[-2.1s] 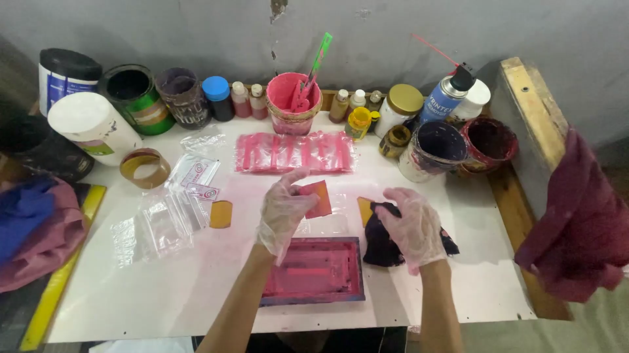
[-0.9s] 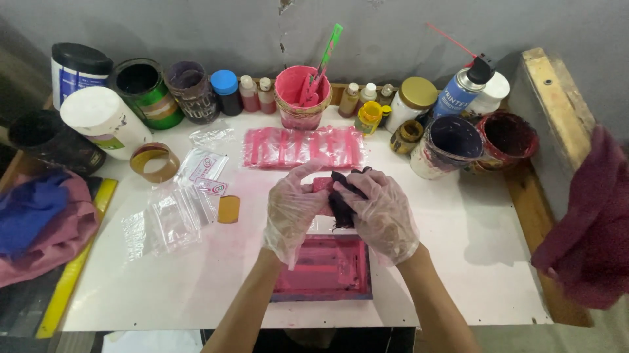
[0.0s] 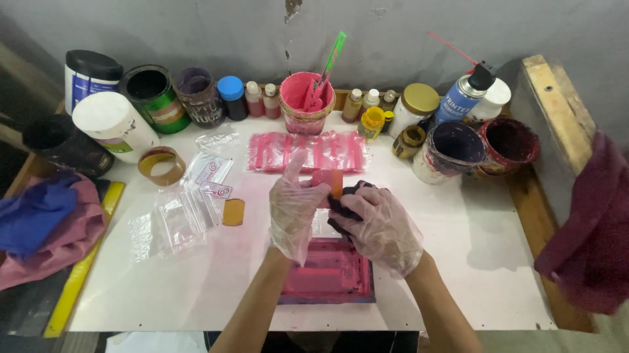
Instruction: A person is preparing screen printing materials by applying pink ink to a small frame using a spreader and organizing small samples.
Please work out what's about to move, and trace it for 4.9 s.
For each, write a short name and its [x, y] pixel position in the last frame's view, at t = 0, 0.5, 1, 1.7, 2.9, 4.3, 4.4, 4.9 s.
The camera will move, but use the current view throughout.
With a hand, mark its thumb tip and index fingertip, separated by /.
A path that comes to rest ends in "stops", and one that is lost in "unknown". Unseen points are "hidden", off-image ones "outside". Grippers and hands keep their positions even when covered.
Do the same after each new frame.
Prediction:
small orange squeegee with pink ink: [327, 185] [332, 189] [333, 186] [336, 197] [352, 207] [328, 254] [328, 252] [326, 248]
dark floral rag: [348, 206] [350, 207] [350, 207] [365, 213] [416, 230] [416, 230] [416, 230] [386, 248]
left hand: [328, 187]/[304, 156] [328, 186]/[305, 157] [332, 184]/[307, 154] [335, 190]/[310, 151] [351, 206]/[329, 162] [293, 208]/[298, 177] stops
right hand: [354, 233]/[335, 218] [356, 218]/[343, 198] [351, 220]/[339, 199] [372, 208]/[367, 196] [355, 203]/[359, 189] [333, 258]/[335, 250] [335, 252]/[336, 244] [375, 225]/[374, 212]

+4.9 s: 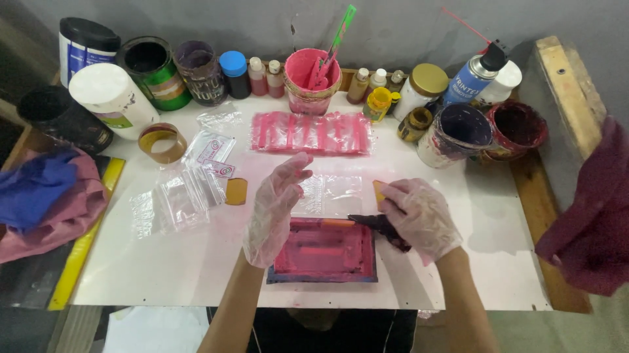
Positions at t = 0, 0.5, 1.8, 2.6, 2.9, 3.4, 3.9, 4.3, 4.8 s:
dark floral rag: [393, 227] [413, 188] [312, 172] [330, 153] [343, 145] [375, 148] [320, 162] [320, 171] [328, 191]
left hand: [302, 183]/[305, 157] [333, 188]/[318, 153] [344, 173]/[332, 136] [321, 169]/[320, 131] [361, 190]/[346, 173] [244, 157]/[298, 124] [327, 152]/[316, 96] [346, 162]/[331, 122] [350, 165]/[332, 125]
right hand: [380, 206]/[379, 193] [423, 192]/[417, 171] [328, 181]/[313, 154] [353, 144]/[371, 118] [342, 135]/[339, 127] [389, 108]/[373, 102] [375, 148]/[341, 102] [333, 149]/[317, 162] [331, 158]/[329, 151]

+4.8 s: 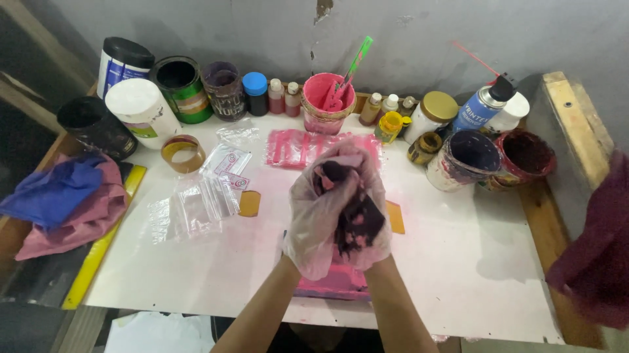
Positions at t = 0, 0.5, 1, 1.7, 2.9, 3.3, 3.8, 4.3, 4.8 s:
dark floral rag: [351, 204] [327, 177] [323, 170] [358, 135] [372, 143] [366, 153] [374, 163] [355, 153] [368, 153]
left hand: [369, 181]/[353, 144] [301, 140]/[306, 156] [318, 122]/[319, 137] [364, 136]/[365, 93] [373, 136]/[377, 110] [363, 135]/[370, 118] [366, 147]/[372, 143] [338, 123]/[348, 110] [360, 133]/[359, 143]
right hand: [348, 175]/[346, 168] [322, 232]/[332, 204] [330, 214]/[325, 205] [346, 133]/[349, 95] [364, 146]/[366, 140] [371, 146]/[364, 119] [386, 143]/[373, 137] [361, 152]/[367, 116] [382, 133]/[364, 138]

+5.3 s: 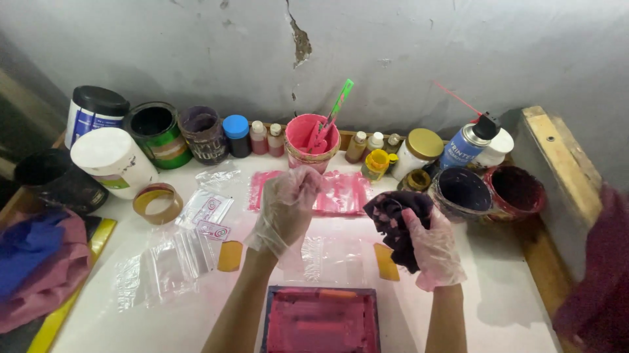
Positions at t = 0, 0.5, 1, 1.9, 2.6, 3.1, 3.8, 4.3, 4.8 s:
dark floral rag: [399, 224] [415, 254] [437, 261] stops
left hand: [313, 181]/[322, 193] [328, 219]/[323, 220] [303, 228]/[302, 229] [299, 232]/[300, 235] [299, 241]/[288, 218] [274, 231]/[278, 216] [271, 233]/[272, 217] stops
right hand: [405, 207]/[406, 207] [405, 231]/[406, 220] [367, 213]/[365, 230] [340, 249]/[341, 245] [347, 247]/[344, 237] [347, 249]/[343, 237] [358, 247]/[354, 233] [372, 236]/[364, 228] [336, 253]/[352, 227]

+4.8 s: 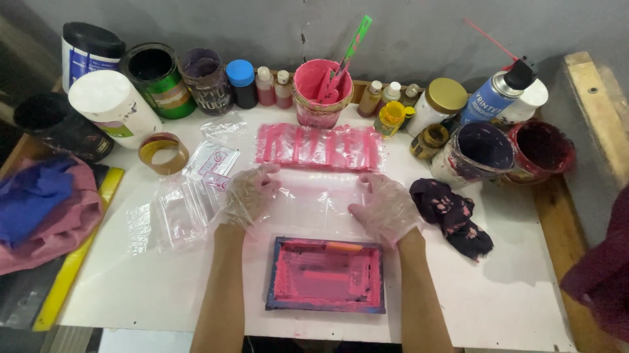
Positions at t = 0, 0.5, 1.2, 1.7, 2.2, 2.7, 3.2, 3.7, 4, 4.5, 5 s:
strip of clear plastic bags: [318, 208] [320, 212] [320, 209] [318, 213] [316, 211] [312, 206] [320, 207] [320, 208] [319, 211] [321, 217] [321, 222]
left hand: [278, 185]/[277, 171] [276, 185]/[275, 170] [275, 185]/[273, 169] [270, 188]/[268, 170] [260, 186]/[258, 168] [251, 180]/[249, 166] [280, 173]/[277, 173] [266, 185]/[267, 188] [275, 198]/[274, 190] [268, 199]/[272, 190] [271, 197]/[272, 185]
right hand: [344, 207]/[361, 183] [377, 210]/[365, 186] [360, 203]/[367, 196] [370, 204]/[370, 190] [372, 199]/[372, 187] [373, 196]/[374, 185] [398, 176]/[389, 173] [375, 197]/[373, 195] [371, 201]/[369, 191] [375, 209]/[372, 197] [374, 209]/[377, 199]

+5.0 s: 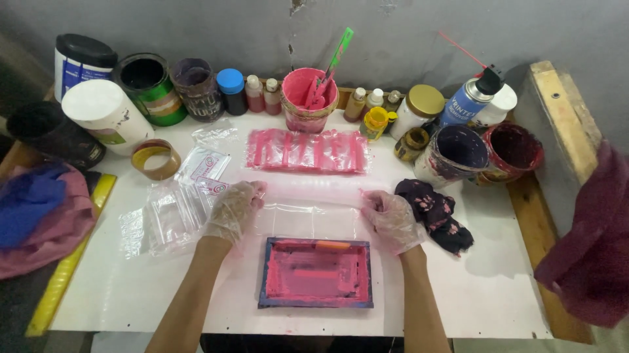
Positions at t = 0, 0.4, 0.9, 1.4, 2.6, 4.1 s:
left hand: [262, 198]/[264, 186] [267, 190]/[265, 179] [267, 184]/[267, 194] [289, 189]/[288, 223] [282, 164]/[298, 198] [245, 175]/[259, 178]
right hand: [362, 207]/[364, 197] [367, 201]/[373, 189] [374, 195]/[370, 191] [359, 219]/[352, 214] [389, 178]/[373, 196] [356, 248]/[348, 235]

